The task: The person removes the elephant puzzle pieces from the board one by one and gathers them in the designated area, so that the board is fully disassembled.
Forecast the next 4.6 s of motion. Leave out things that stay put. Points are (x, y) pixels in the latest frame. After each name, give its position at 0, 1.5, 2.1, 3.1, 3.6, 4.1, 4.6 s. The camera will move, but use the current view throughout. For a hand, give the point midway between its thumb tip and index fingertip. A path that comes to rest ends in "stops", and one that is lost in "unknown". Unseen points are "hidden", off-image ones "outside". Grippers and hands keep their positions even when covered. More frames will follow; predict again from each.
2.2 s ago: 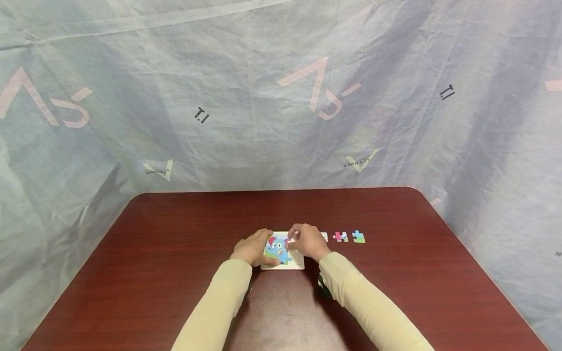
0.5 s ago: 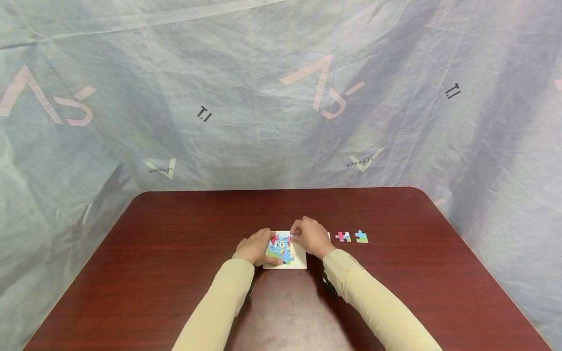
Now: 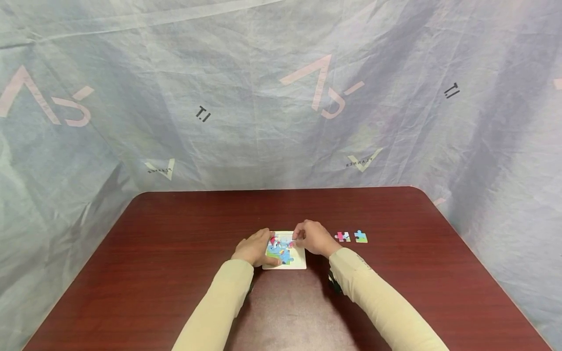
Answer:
light blue and pink puzzle piece: (286, 242) (288, 243) (291, 238) (315, 238) (324, 246) (327, 252) (327, 254)
right hand: (297, 242) (294, 247) (298, 238) (321, 241) (331, 249) (333, 254) (333, 256)

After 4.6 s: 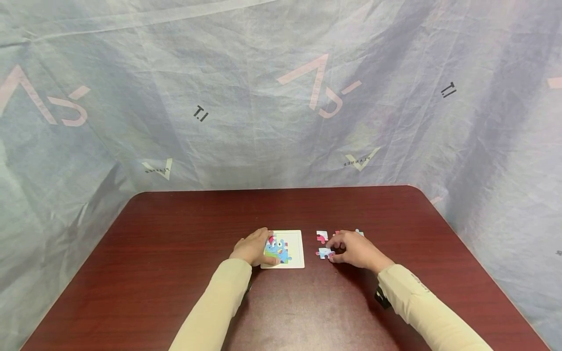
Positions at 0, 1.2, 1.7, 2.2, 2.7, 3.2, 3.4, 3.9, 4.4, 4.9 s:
right hand: (331, 254) (308, 246) (295, 245) (289, 248) (288, 250) (288, 249) (289, 249) (289, 249) (290, 249) (293, 246)

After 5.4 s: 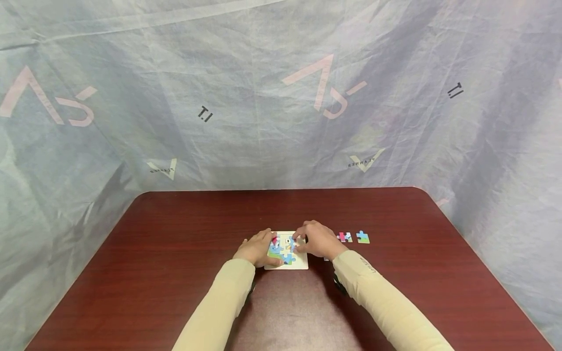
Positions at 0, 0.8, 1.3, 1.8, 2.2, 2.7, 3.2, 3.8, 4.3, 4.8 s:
blue elephant eye puzzle piece: (290, 243) (291, 241) (295, 238) (302, 239) (311, 241) (327, 243) (340, 248) (350, 254) stops
right hand: (296, 247) (298, 245) (301, 242) (309, 242) (317, 243) (334, 246) (346, 250) (356, 255) stops

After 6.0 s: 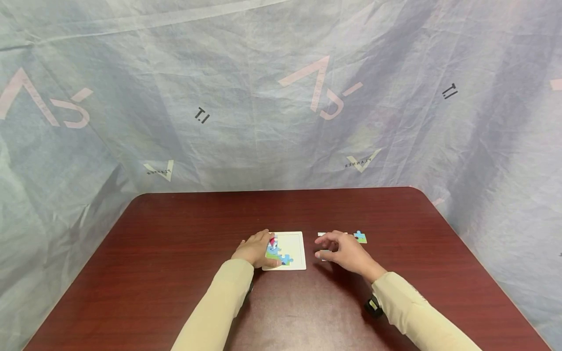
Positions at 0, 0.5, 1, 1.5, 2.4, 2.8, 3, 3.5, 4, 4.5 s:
green and blue puzzle piece: (285, 260) (285, 260) (285, 260) (285, 259) (287, 256) (288, 255) (287, 255) (288, 254) (290, 250) (300, 243)
right hand: (320, 250) (303, 253) (290, 260) (290, 262) (295, 258) (295, 257) (295, 256) (294, 257) (296, 253) (306, 246)

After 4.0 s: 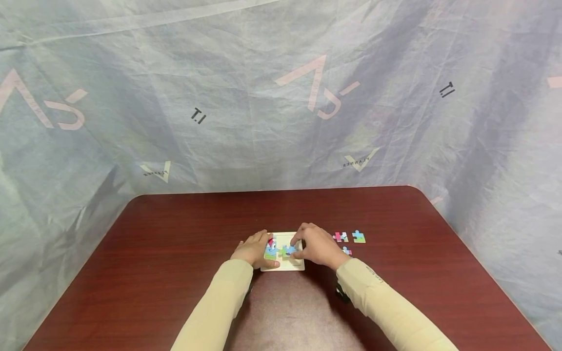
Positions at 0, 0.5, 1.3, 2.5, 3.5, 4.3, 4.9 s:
green and blue puzzle piece: (288, 251) (299, 244) (317, 241) (356, 244) (365, 256) stops
right hand: (294, 253) (304, 246) (322, 242) (361, 247) (370, 259) (369, 259) (353, 246)

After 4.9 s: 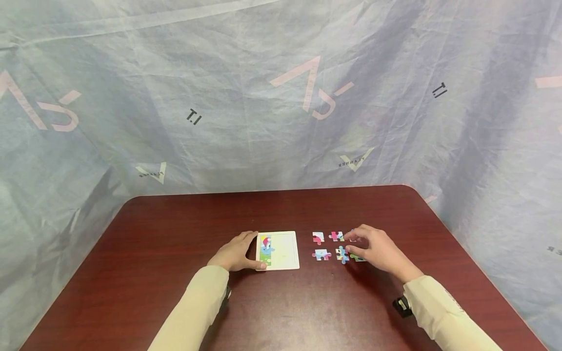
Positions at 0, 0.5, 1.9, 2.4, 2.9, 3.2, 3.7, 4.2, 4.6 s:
right hand: (349, 245) (328, 243) (288, 239) (278, 241) (273, 244) stops

